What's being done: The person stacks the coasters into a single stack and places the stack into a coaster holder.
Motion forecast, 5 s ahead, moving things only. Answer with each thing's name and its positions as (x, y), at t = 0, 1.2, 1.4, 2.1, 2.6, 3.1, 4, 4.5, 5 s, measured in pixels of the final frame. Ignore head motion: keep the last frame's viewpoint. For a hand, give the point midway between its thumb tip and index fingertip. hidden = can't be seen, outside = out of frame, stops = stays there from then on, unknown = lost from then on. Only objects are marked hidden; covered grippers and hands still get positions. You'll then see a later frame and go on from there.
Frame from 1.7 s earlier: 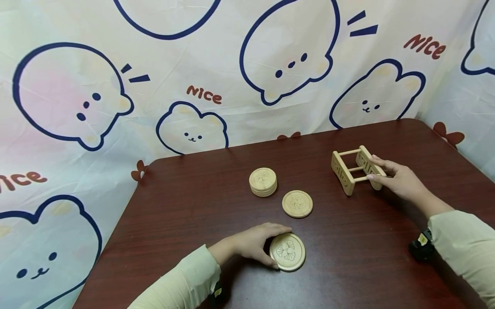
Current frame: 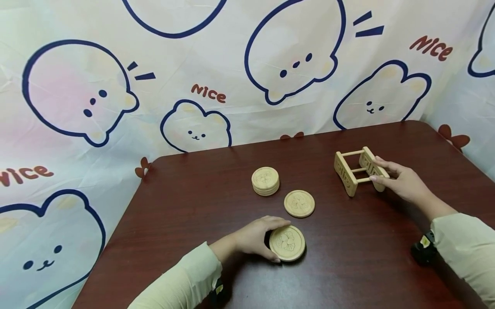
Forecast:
round wooden coaster: (287, 243) (271, 198) (269, 193) (265, 179) (264, 175) stops
left hand: (280, 241) (265, 198) (262, 193) (258, 179) (258, 174) (258, 173) (258, 173) (258, 177) (264, 184)

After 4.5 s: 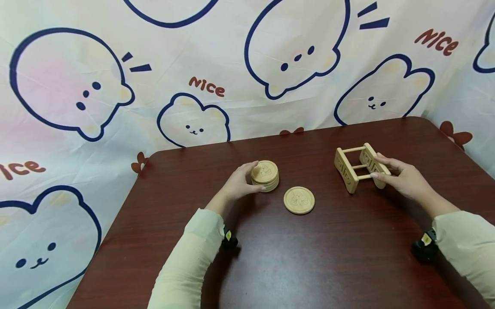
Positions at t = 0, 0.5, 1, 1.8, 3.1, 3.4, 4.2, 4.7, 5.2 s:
round wooden coaster: (299, 200) (299, 200) (299, 200) (299, 200) (299, 200) (300, 200) (297, 195) (294, 186) (284, 174)
left hand: (257, 174) (264, 181) (276, 187) (296, 196) (295, 199) (294, 198) (292, 194) (287, 185) (279, 173)

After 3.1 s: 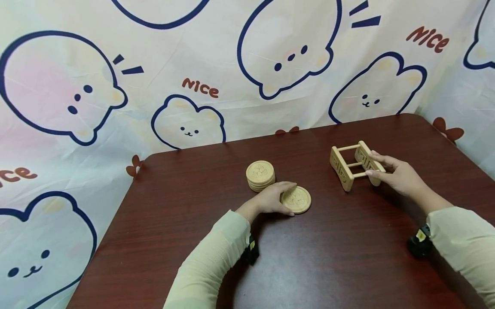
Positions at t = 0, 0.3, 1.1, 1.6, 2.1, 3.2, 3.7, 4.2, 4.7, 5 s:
round wooden coaster: (295, 199) (296, 200) (293, 195) (290, 185) (280, 174) (261, 168) stops
left hand: (291, 198) (290, 198) (288, 194) (283, 184) (274, 173) (255, 168) stops

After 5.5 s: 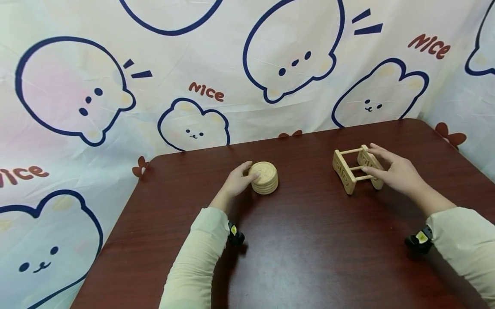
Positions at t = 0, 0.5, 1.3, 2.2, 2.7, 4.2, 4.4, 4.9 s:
stack of wooden coasters: (265, 178) (265, 178) (265, 178) (264, 179) (262, 178) (266, 182) (268, 182) (277, 179)
left hand: (250, 167) (248, 170) (251, 172) (252, 173) (249, 173) (253, 179) (255, 179) (260, 170)
right hand: (359, 159) (318, 165) (276, 179) (276, 181) (275, 178) (268, 182) (271, 182) (280, 180)

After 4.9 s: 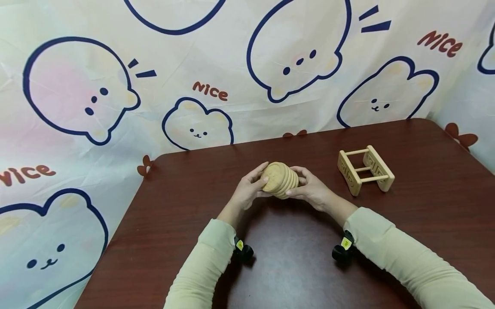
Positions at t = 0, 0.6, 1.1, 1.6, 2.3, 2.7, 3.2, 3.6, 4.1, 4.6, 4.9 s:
round wooden coaster: (272, 177) (286, 174) (294, 174) (307, 167) (333, 159) (342, 156) (354, 152) (360, 152) (367, 158) stops
stack of wooden coasters: (280, 180) (294, 177) (303, 176) (317, 169) (343, 160) (352, 157) (364, 152) (371, 152) stops
left hand: (264, 170) (277, 169) (285, 165) (300, 160) (325, 152) (335, 149) (347, 145) (356, 144) stops
right hand: (283, 180) (296, 178) (305, 176) (318, 170) (344, 159) (354, 156) (366, 152) (373, 151) stops

